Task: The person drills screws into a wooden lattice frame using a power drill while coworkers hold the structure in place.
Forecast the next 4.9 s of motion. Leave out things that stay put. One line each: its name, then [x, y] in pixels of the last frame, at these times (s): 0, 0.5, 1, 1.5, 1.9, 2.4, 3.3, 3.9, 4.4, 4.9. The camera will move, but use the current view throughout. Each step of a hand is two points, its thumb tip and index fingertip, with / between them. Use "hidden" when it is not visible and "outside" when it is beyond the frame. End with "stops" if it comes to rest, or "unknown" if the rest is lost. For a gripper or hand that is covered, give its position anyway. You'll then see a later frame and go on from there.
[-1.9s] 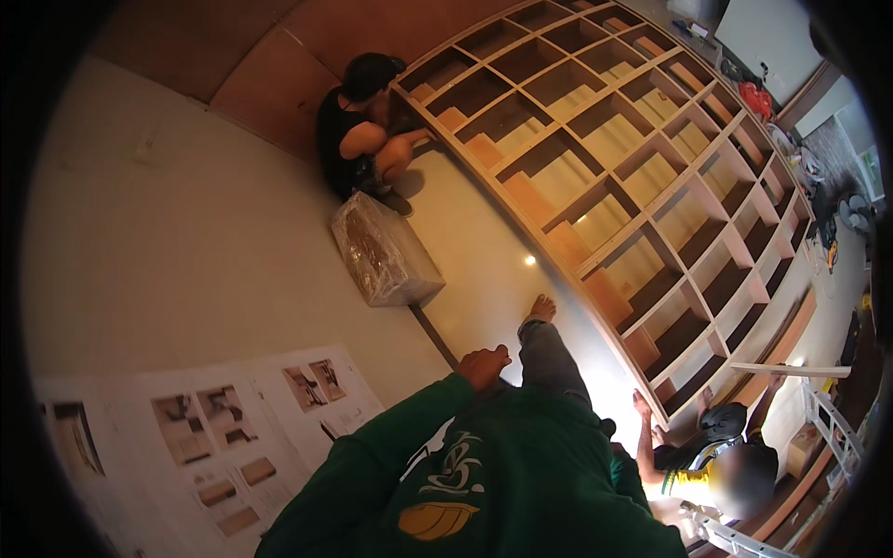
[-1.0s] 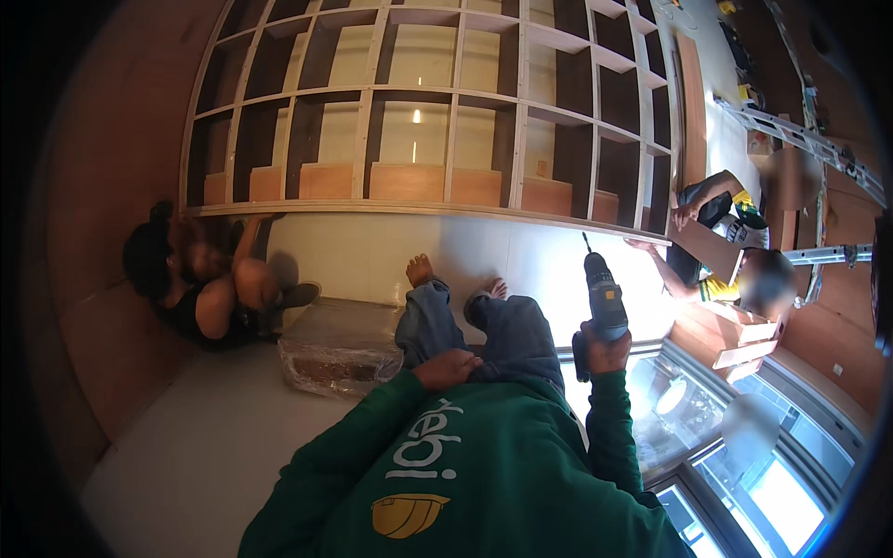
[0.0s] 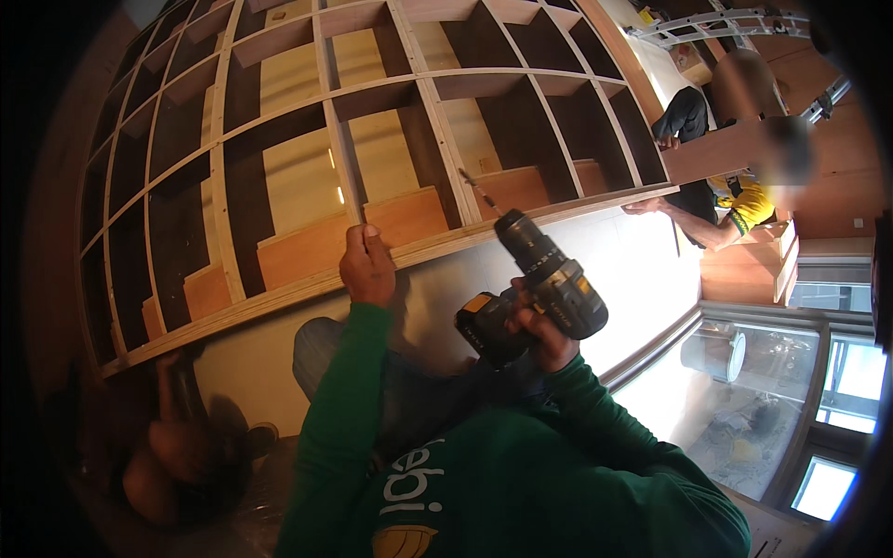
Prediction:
gray and yellow cordless drill: [553, 290] [458, 329] [454, 341] [411, 359] [451, 353] [467, 351] [463, 345] [445, 358] [445, 356] [434, 357]
left hand: [371, 230]/[376, 235] [316, 219]/[331, 221] [316, 282]/[332, 279] [292, 257]/[302, 255] [353, 235]/[363, 241] [380, 249]/[390, 253] [382, 248]/[392, 251] [386, 254]/[396, 257] [390, 265]/[400, 266] [373, 273]/[385, 274]
right hand: [527, 318]/[521, 281] [448, 356]/[440, 327] [445, 367]/[439, 347] [416, 390]/[413, 339] [439, 373]/[445, 347] [447, 372]/[455, 350] [442, 364]/[449, 343] [440, 369]/[445, 343] [441, 365]/[444, 343] [431, 367]/[434, 343]

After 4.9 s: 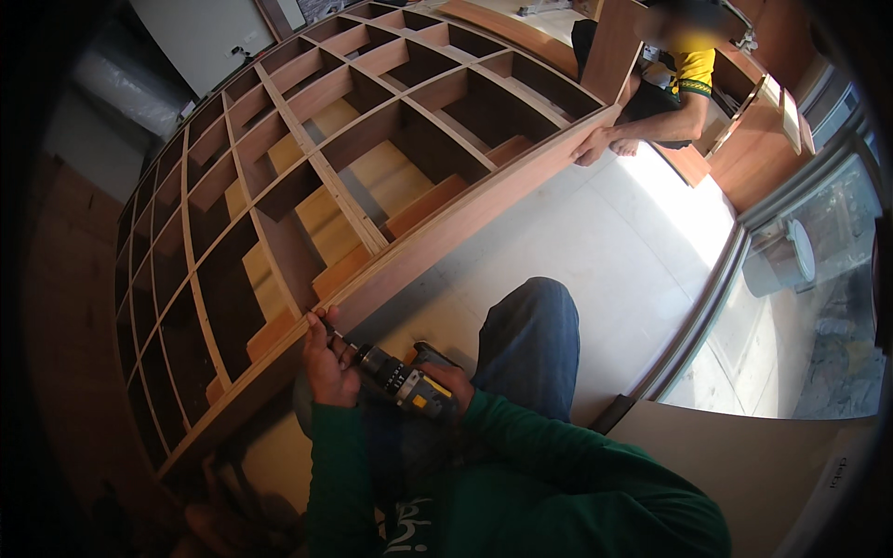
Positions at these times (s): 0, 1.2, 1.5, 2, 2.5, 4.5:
gray and yellow cordless drill: [413, 388] [415, 394] [420, 384] [508, 330] [479, 354] [460, 367]
small dark screw: hidden hidden hidden [453, 226] [415, 284] [414, 298]
left hand: [306, 315]/[322, 315] [311, 334]/[323, 331] [311, 317]/[325, 315] [451, 224]/[463, 228] [418, 277]/[428, 282] [409, 284]/[416, 287]
right hand: [413, 400]/[406, 373] [418, 403]/[411, 381] [415, 399]/[408, 375] [476, 345]/[477, 324] [464, 362]/[450, 355] [452, 373]/[440, 364]

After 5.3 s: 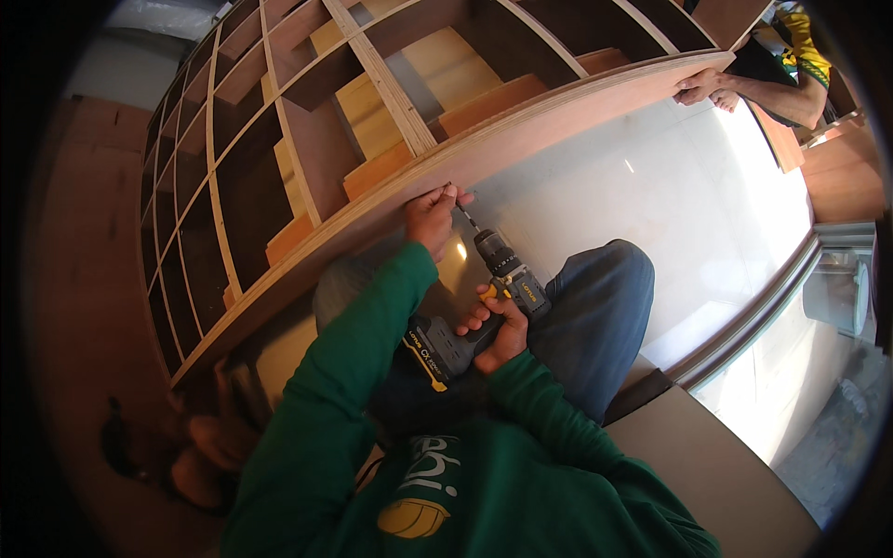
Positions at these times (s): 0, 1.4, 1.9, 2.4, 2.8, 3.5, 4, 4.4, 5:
gray and yellow cordless drill: [508, 294] [511, 298] [514, 297] [514, 293] [513, 294] [511, 292] [512, 288] [511, 278] [506, 264]
small dark screw: [459, 205] [457, 190] [462, 196] [463, 199] [462, 197] [462, 199] [454, 188] stops
left hand: [453, 186]/[461, 192] [463, 188]/[464, 192] [454, 177]/[463, 185] [454, 182]/[462, 189] [453, 181]/[461, 189] [454, 179]/[460, 194] [495, 312]/[472, 291] [490, 300]/[464, 288] [490, 288]/[452, 281]
right hand: [491, 301]/[481, 287] [502, 303]/[489, 290] [502, 308]/[487, 292] [497, 305]/[485, 290] [494, 304]/[487, 293] [491, 302]/[483, 291] [485, 295]/[478, 285] [484, 284]/[477, 278] [480, 269]/[470, 263]

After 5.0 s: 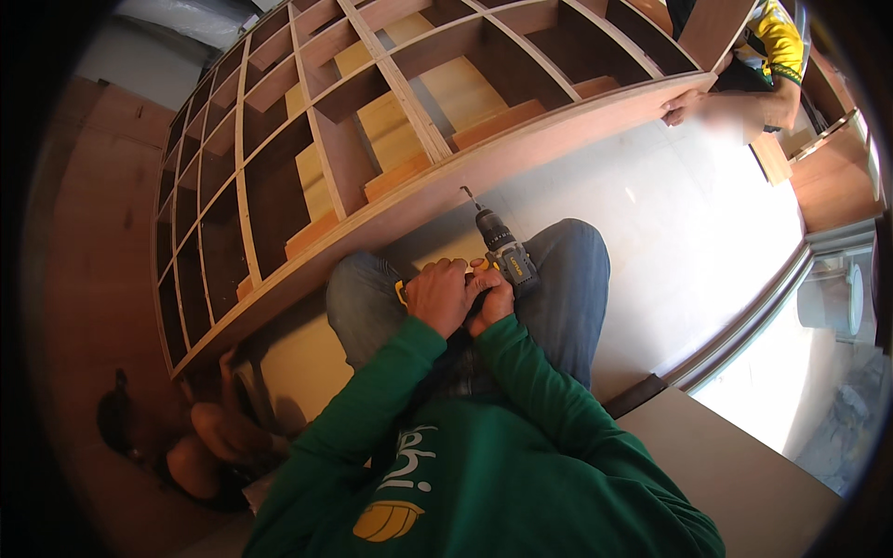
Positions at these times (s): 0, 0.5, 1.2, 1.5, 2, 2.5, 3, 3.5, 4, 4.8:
gray and yellow cordless drill: [508, 262] [512, 262] [509, 260] [508, 262] [509, 263] [545, 259] [586, 234] [566, 217] [535, 224] [129, 170]
left hand: [493, 279]/[459, 276] [526, 240]/[488, 269] [519, 236]/[485, 264] [517, 241]/[482, 277] [517, 238]/[483, 277] [484, 230]/[499, 224] [520, 204]/[531, 197] [509, 191]/[527, 184] [430, 185]/[438, 195] [161, 283]/[168, 283]
right hand: [485, 268]/[476, 263] [494, 274]/[487, 276] [490, 272]/[484, 274] [486, 273]/[483, 278] [490, 272]/[487, 277] [532, 263]/[521, 250] [556, 243]/[572, 215] [553, 232]/[572, 205] [495, 257]/[514, 239] [84, 249]/[130, 214]

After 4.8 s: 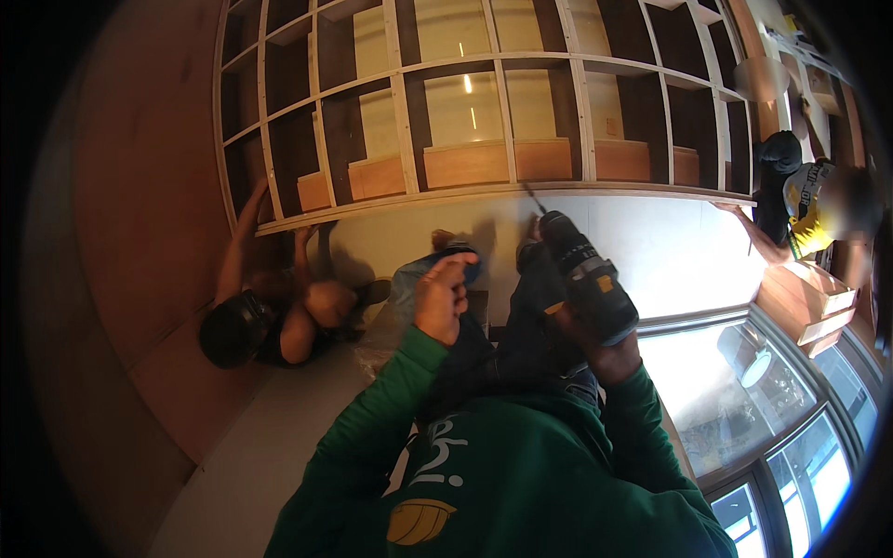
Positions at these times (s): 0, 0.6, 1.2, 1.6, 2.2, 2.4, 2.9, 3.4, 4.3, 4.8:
gray and yellow cordless drill: [586, 290] [374, 301] [355, 309] [338, 279] [390, 321] [407, 298] [411, 281] [414, 276] stops
small dark screw: hidden hidden hidden hidden [388, 239] [404, 227] [418, 212] stops
left hand: [458, 258]/[471, 262] [334, 213]/[343, 215] [328, 188]/[333, 195] [358, 160]/[357, 169] [389, 237]/[390, 243] [406, 223]/[409, 229] [419, 212]/[422, 216] [418, 207]/[421, 211] [417, 209]/[420, 215] [425, 226]/[420, 232]
right hand: [563, 323]/[572, 299] [363, 330]/[369, 304] [330, 324]/[333, 302] [313, 288]/[317, 279] [377, 322]/[375, 312] [396, 297]/[392, 288] [402, 278]/[400, 269] stops

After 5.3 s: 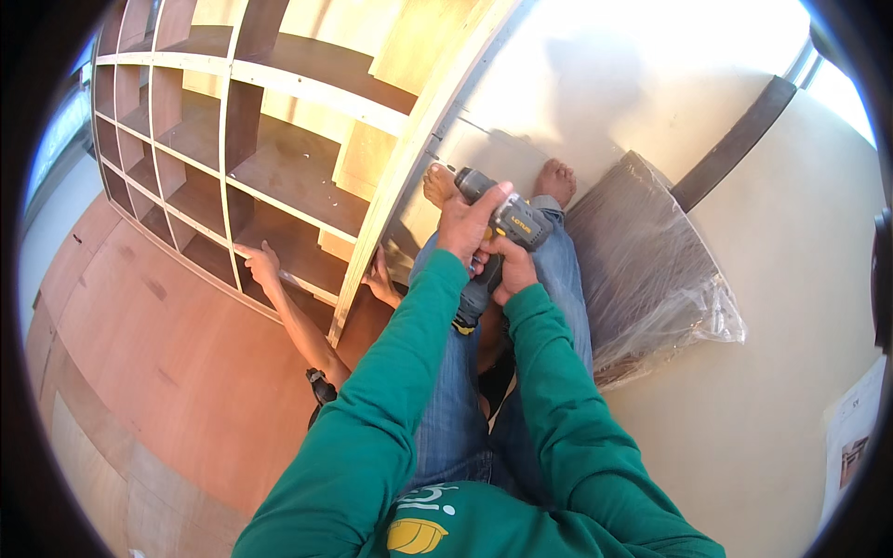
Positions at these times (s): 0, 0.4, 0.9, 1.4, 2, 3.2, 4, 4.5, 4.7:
gray and yellow cordless drill: [508, 223] [508, 221] [509, 223] [506, 225] [515, 215] [515, 211] [501, 204] [555, 254] [616, 297]
small dark screw: [431, 156] [437, 137] [436, 136] [436, 136] [436, 137] [433, 138] [433, 134] hidden hidden
left hand: [508, 186]/[497, 218] [519, 190]/[502, 217] [518, 188]/[498, 209] [516, 189]/[498, 209] [525, 181]/[503, 203] [509, 174]/[502, 188] [500, 163]/[491, 186] [481, 268]/[494, 257] [518, 290]/[539, 292]
right hand: [487, 243]/[483, 244] [489, 239]/[482, 242] [486, 238]/[481, 241] [484, 238]/[479, 239] [499, 228]/[495, 230] [491, 232]/[487, 227] [474, 221]/[472, 224] [552, 232]/[551, 235] [614, 262]/[606, 253]

